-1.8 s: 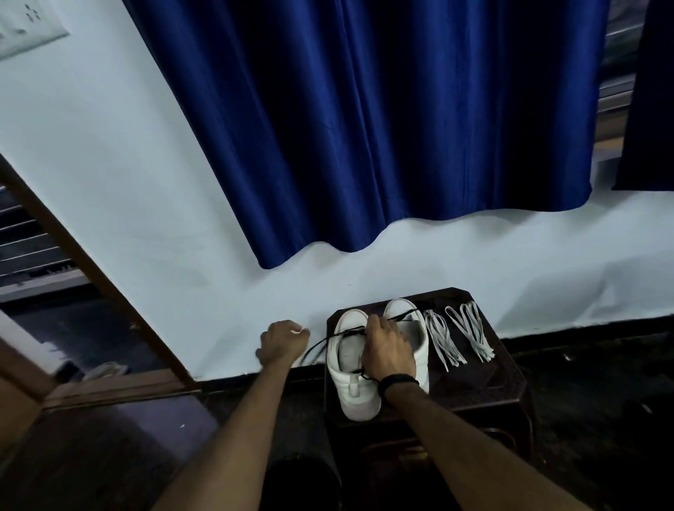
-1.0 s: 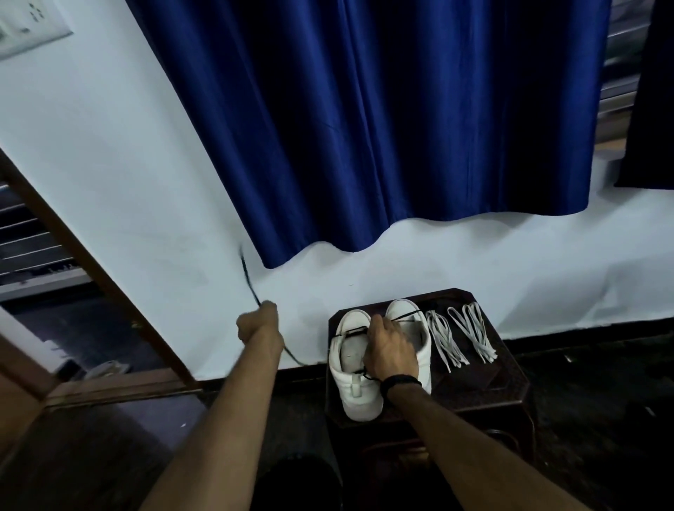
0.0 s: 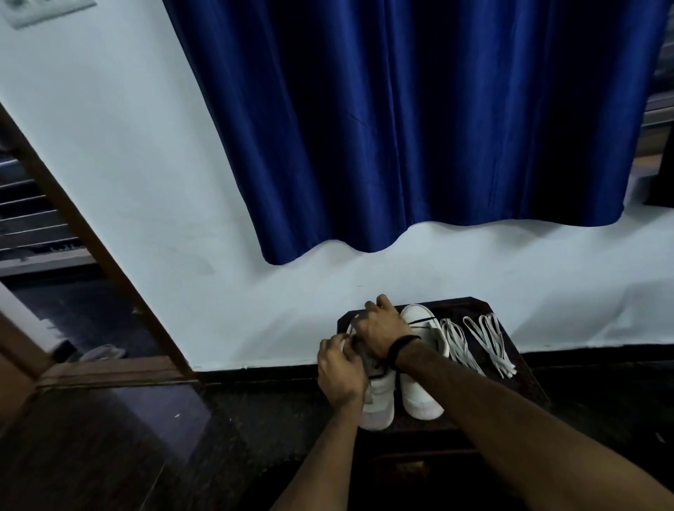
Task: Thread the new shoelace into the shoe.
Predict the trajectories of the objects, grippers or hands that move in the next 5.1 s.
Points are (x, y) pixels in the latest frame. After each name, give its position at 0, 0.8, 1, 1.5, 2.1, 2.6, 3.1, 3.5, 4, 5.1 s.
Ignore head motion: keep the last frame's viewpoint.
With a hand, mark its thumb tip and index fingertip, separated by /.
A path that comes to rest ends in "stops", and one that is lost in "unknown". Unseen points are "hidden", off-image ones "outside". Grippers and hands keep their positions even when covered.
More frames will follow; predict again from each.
black shoelace: (360, 332) (363, 336) (367, 311) (359, 298) (392, 278) (367, 336) (421, 249) (376, 337) (384, 333) (383, 330)
left hand: (346, 342)/(347, 337) (344, 341)/(346, 335) (344, 342)/(347, 336) (341, 342)/(343, 338) (341, 344)/(343, 340) (342, 345)/(346, 343) (346, 350)/(343, 340) (371, 345)/(366, 335) (382, 322)/(373, 330) (376, 332)/(381, 327)
right hand: (361, 330)/(363, 323) (369, 323)/(367, 322) (360, 299)/(363, 290) (360, 280)/(361, 295) (398, 256)/(398, 269) (369, 346)/(371, 330) (423, 231)/(418, 238) (384, 337)/(390, 332) (390, 364)/(396, 358) (394, 364)/(397, 356)

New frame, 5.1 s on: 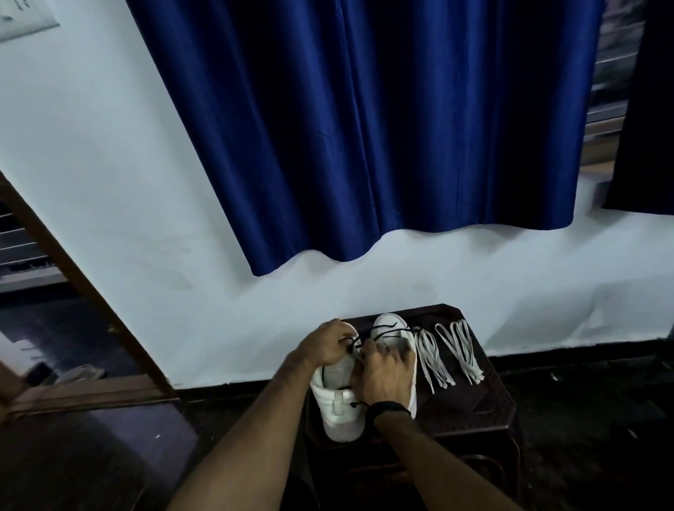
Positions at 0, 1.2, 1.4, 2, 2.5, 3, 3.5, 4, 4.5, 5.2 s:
black shoelace: (356, 340) (354, 347) (350, 335) (322, 286) (335, 320) (332, 363) (291, 297) (286, 257) (312, 291) (258, 288)
left hand: (349, 343)/(354, 337) (347, 350)/(343, 349) (334, 322)/(343, 327) (310, 224)/(314, 221) (345, 299)/(352, 300) (315, 353)/(323, 350) (263, 270)/(266, 267) (247, 160)/(250, 158) (322, 322)/(320, 309) (226, 225)/(241, 225)
right hand: (365, 374)/(368, 367) (365, 370)/(369, 363) (364, 366)/(368, 364) (366, 371)/(366, 345) (368, 366)/(370, 364) (365, 369)/(365, 357) (366, 365)/(368, 360) (310, 344)/(320, 339) (310, 255)/(295, 265) (269, 351)/(269, 356)

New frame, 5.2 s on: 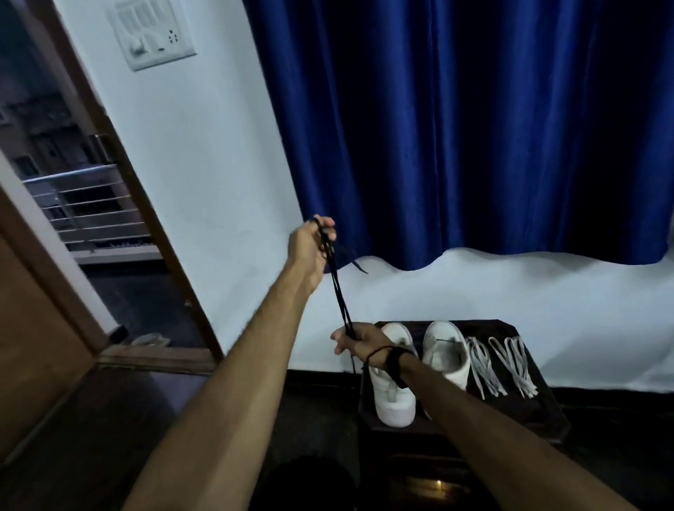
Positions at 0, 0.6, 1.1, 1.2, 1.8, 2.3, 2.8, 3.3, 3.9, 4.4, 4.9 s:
white sneaker: (445, 360) (445, 360) (445, 360) (445, 360) (445, 360) (445, 360) (439, 365) (443, 372) (450, 383) stops
black shoelace: (336, 279) (261, 349) (282, 441) (288, 460) hidden hidden hidden hidden hidden hidden hidden
white shoelace: (483, 368) (483, 368) (483, 368) (483, 368) (483, 368) (483, 368) (482, 356) (476, 363) (486, 347) (491, 347) (498, 355)
left hand: (318, 224)/(332, 225) (293, 370)/(300, 370) (284, 460)/(285, 470) (284, 475)/(290, 475) (303, 434)/(308, 437) (405, 346)/(406, 338) (463, 378)/(453, 346) (458, 355)/(452, 349) (475, 337)/(484, 348) (474, 348)/(484, 350) (480, 327)/(490, 348)
right hand: (337, 335)/(336, 340) (254, 327)/(249, 331) (289, 440)/(299, 445) (290, 459)/(298, 469) (304, 422)/(304, 417) (415, 335)/(414, 329) (477, 382)/(486, 361) (478, 364)/(477, 369) (500, 325)/(488, 319) (510, 340)/(507, 333) (487, 315)/(485, 323)

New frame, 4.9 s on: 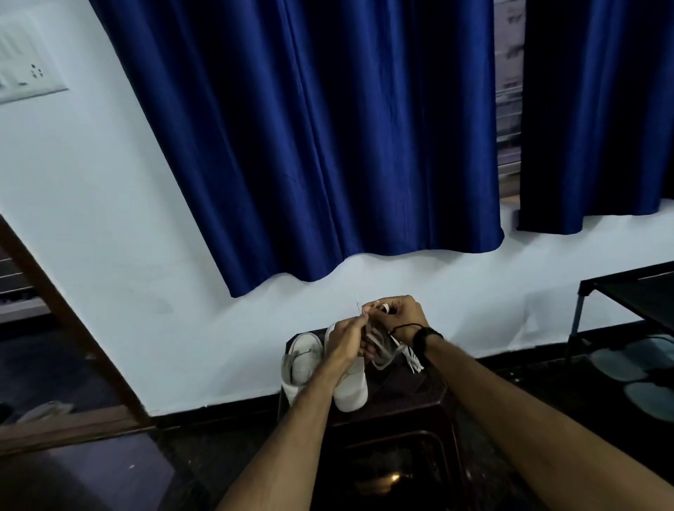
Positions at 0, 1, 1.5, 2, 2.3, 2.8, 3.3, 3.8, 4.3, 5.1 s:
white sneaker: (348, 369) (349, 367) (347, 367) (348, 365) (346, 364) (344, 368) (346, 364) (360, 348) (351, 359) (366, 347)
white shoelace: (379, 339) (391, 395) (390, 400) (392, 403) (393, 406) (393, 418) (393, 419) (394, 413) (394, 418) (397, 409)
left hand: (366, 319)/(373, 335) (355, 334)/(350, 334) (346, 343)/(348, 345) (356, 340)/(361, 336) (332, 341)/(330, 351) (320, 340)/(322, 345) (332, 345)/(331, 339) (366, 338)/(356, 335) (336, 338)/(340, 332) (359, 342)/(356, 329)
right hand: (367, 308)/(366, 315) (373, 294)/(371, 301) (341, 315)/(340, 319) (365, 311)/(364, 315) (371, 322)/(372, 324) (342, 328)/(334, 328) (352, 326)/(352, 327) (374, 327)/(375, 328) (363, 321)/(362, 322) (364, 322)/(358, 320)

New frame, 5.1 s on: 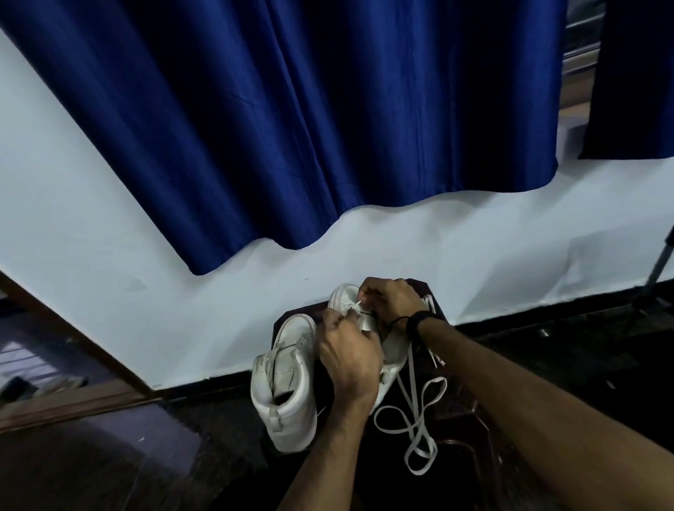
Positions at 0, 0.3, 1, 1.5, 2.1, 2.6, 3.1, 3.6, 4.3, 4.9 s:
white sneaker: (371, 339) (374, 338) (369, 338) (369, 338) (356, 358) (357, 358) (358, 361) (359, 362) (351, 367) (355, 368)
white shoelace: (415, 419) (417, 418) (419, 418) (419, 417) (420, 415) (420, 417) (419, 420) (419, 418) (399, 400) (406, 398)
left hand: (360, 332)/(355, 313) (365, 335)/(357, 313) (355, 339)/(351, 319) (356, 339)/(353, 317) (337, 335)/(334, 324) (331, 335)/(339, 327) (331, 341)/(340, 336) (331, 339)/(335, 337) (343, 325)/(310, 291) (327, 317)/(333, 332)
right hand: (367, 301)/(359, 300) (372, 295)/(361, 294) (368, 290)/(354, 292) (362, 295)/(348, 300) (347, 314)/(331, 318) (344, 313)/(327, 311) (341, 315)/(347, 301) (334, 312)/(342, 304) (315, 265)/(319, 275) (353, 315)/(360, 306)

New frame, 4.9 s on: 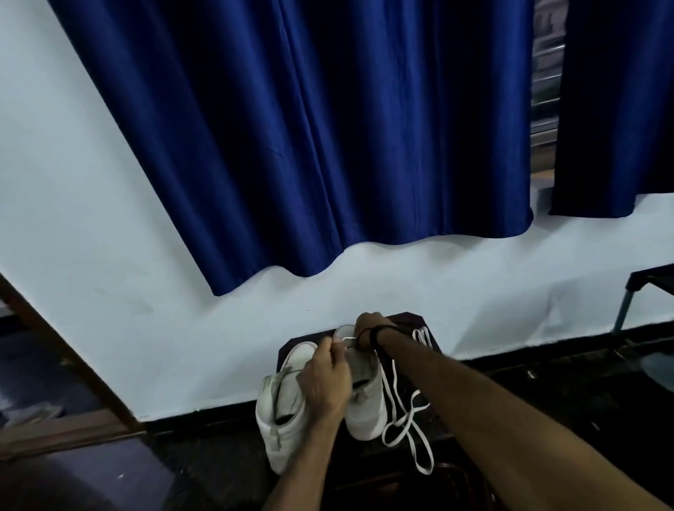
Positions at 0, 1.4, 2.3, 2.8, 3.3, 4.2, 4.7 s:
white shoelace: (404, 419) (394, 349) (429, 373) (369, 327) (383, 325) (382, 370) (403, 383)
left hand: (336, 339)/(340, 354) (354, 296)/(364, 314) (405, 312)/(407, 331) (291, 325)/(312, 337) (388, 311)/(390, 311) (388, 350)/(389, 382) (359, 321)/(355, 349)
right hand: (357, 341)/(362, 333) (370, 273)/(375, 282) (409, 329)/(399, 318) (491, 313)/(477, 317) (397, 309)/(386, 303) (373, 326)/(370, 351) (393, 320)/(389, 327)

